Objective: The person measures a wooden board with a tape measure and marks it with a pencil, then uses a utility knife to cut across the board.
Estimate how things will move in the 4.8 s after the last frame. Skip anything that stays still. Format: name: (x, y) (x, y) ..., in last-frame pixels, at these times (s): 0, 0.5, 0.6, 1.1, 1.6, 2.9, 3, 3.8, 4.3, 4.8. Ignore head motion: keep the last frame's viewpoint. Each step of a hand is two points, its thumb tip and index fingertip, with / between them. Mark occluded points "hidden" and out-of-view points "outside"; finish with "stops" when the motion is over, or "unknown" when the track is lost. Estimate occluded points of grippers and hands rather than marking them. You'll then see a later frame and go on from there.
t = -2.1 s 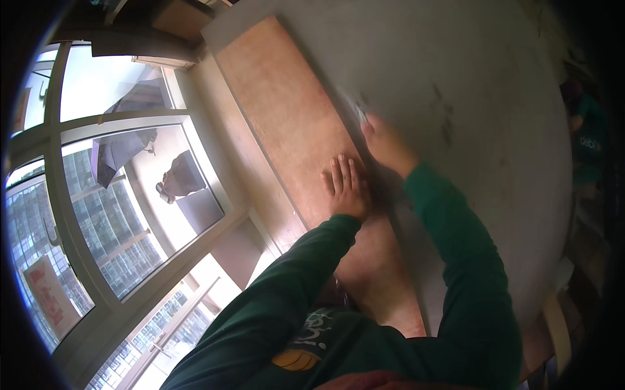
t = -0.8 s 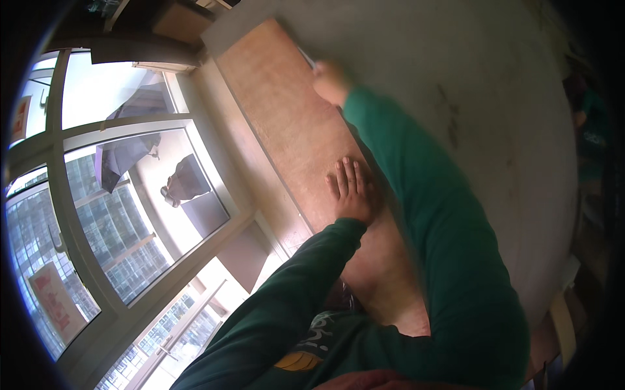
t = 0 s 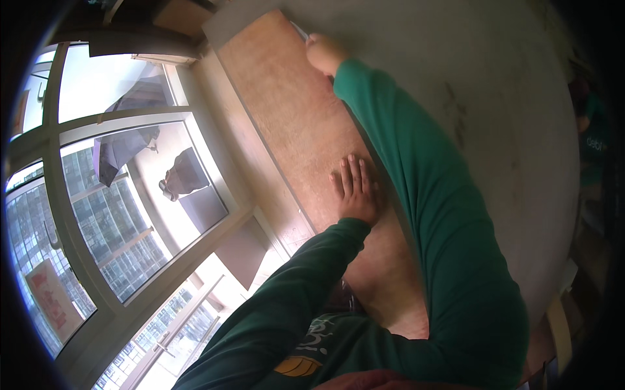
utility knife: (304, 35) (310, 48) (326, 62) (407, 234) (433, 295) (376, 164) (369, 152) (382, 176) (431, 311) (398, 213)
left hand: (374, 186)/(359, 161) (374, 185)/(358, 159) (375, 185)/(360, 159) (371, 179)/(356, 153) (371, 175)/(351, 149) (395, 258)/(381, 227) (394, 258)/(381, 228) (405, 273)/(386, 229) unknown
right hand: (309, 43)/(307, 46) (317, 60)/(315, 63) (329, 75)/(329, 77) (410, 250)/(410, 246) (431, 308)/(430, 298) (381, 175)/(376, 174) (373, 166)/(368, 165) (386, 191)/(383, 189) (433, 315)/(433, 313) (406, 223)/(401, 219)

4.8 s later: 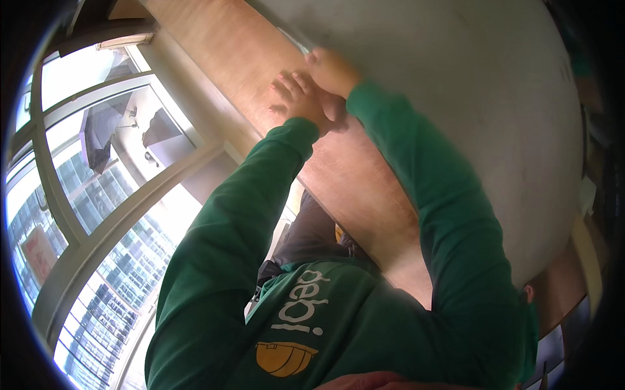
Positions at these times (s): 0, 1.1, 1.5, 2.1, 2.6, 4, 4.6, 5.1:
utility knife: (302, 49) (382, 139) (341, 87) (435, 236) (352, 97) (408, 173) (434, 239) (405, 186)
right hand: (311, 54)/(314, 61) (394, 154)/(390, 147) (352, 97)/(346, 94) (439, 244)/(439, 233) (363, 110)/(359, 114) (416, 189)/(413, 188) (437, 248)/(437, 239) (400, 202)/(397, 202)

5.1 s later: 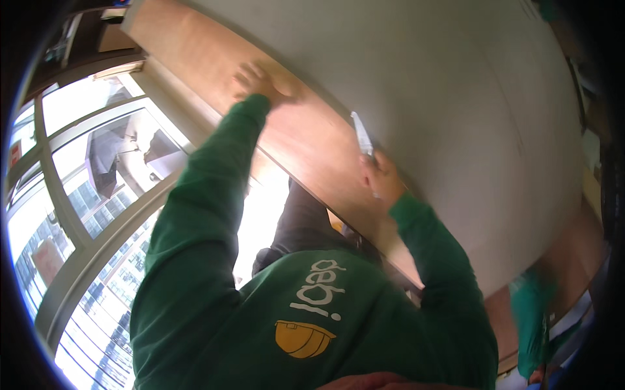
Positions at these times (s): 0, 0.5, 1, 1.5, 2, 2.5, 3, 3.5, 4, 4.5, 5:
utility knife: (365, 143) (344, 129) (204, 3) (164, 1) (165, 1) (224, 31) (235, 33) (201, 18) (328, 103) (377, 167) (375, 151)
left hand: (298, 101)/(248, 64) (236, 64)/(203, 33) (220, 53)/(194, 25) (216, 56)/(191, 30) (219, 54)/(194, 28) (219, 53)/(193, 26) (217, 55)/(191, 26) (222, 54)/(195, 24) (224, 53)/(194, 23) (199, 48)/(177, 22) (354, 191)/(348, 145)
right hand: (363, 159)/(363, 162) (335, 140)/(337, 140) (212, 13)/(216, 5) (166, 3)/(170, 6) (168, 3)/(171, 4) (229, 36)/(230, 34) (240, 36)/(242, 32) (209, 24)/(212, 26) (328, 117)/(335, 112) (366, 176)/(374, 167) (367, 170)/(368, 162)

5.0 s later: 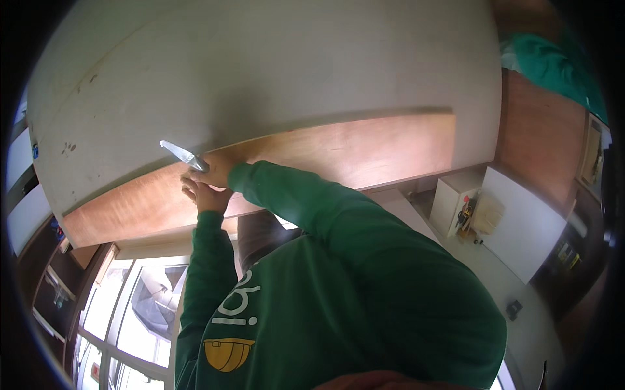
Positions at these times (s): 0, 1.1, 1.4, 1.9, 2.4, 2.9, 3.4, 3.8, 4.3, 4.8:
utility knife: (188, 158) (190, 155) (211, 146) (354, 116) (216, 144) (397, 109) (256, 126) (253, 128) (412, 106) (374, 122)
left hand: (235, 185)/(190, 170) (251, 158)/(195, 163) (252, 156)/(191, 162) (249, 157)/(191, 165) (251, 155)/(191, 163) (256, 149)/(192, 156) unknown
right hand: (195, 175)/(200, 166) (195, 153)/(191, 148) (224, 147)/(224, 146) (364, 118)/(358, 114) (226, 140)/(226, 142) (408, 112)/(398, 104) (269, 123)/(263, 120) (273, 125)/(270, 126) (425, 111)/(417, 105) (386, 138)/(385, 137)

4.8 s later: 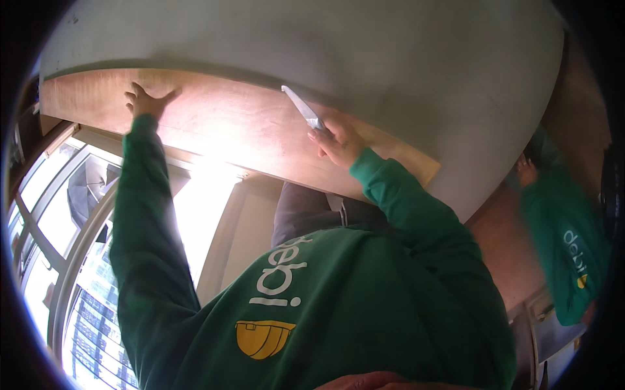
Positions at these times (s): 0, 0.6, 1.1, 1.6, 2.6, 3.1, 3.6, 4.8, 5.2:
utility knife: (308, 113) (297, 92) (267, 87) (384, 133) (230, 76) (222, 76) (392, 136) (362, 122) (400, 141)
left hand: (182, 92)/(136, 83) (289, 127)/(223, 94) stops
right hand: (310, 137)/(313, 136) (311, 103)/(304, 90) (281, 91)/(278, 92) (397, 144)/(390, 135) (240, 78)/(248, 78) (232, 84)/(237, 81) (400, 144)/(404, 144) (374, 129)/(365, 120) (411, 149)/(405, 138)

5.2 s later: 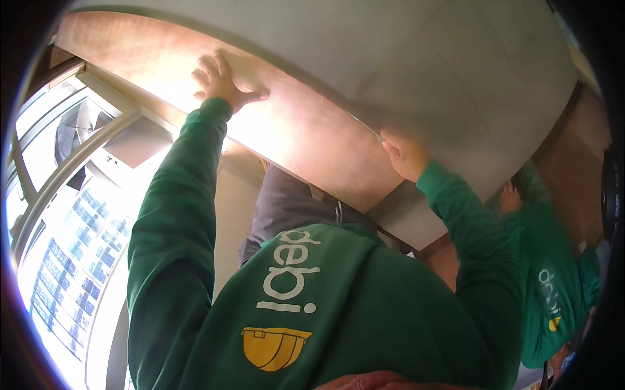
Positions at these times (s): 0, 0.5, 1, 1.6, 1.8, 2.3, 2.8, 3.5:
utility knife: (375, 134) (345, 90) (172, 17) (222, 37) (291, 73) (380, 136) (274, 63) (378, 137)
right hand: (385, 143)/(381, 133) (356, 103)/(348, 90) (176, 20)/(185, 20) (227, 42)/(235, 43) (300, 84)/(304, 83) (387, 150)/(389, 142) (289, 69)/(292, 68) (388, 147)/(386, 136)

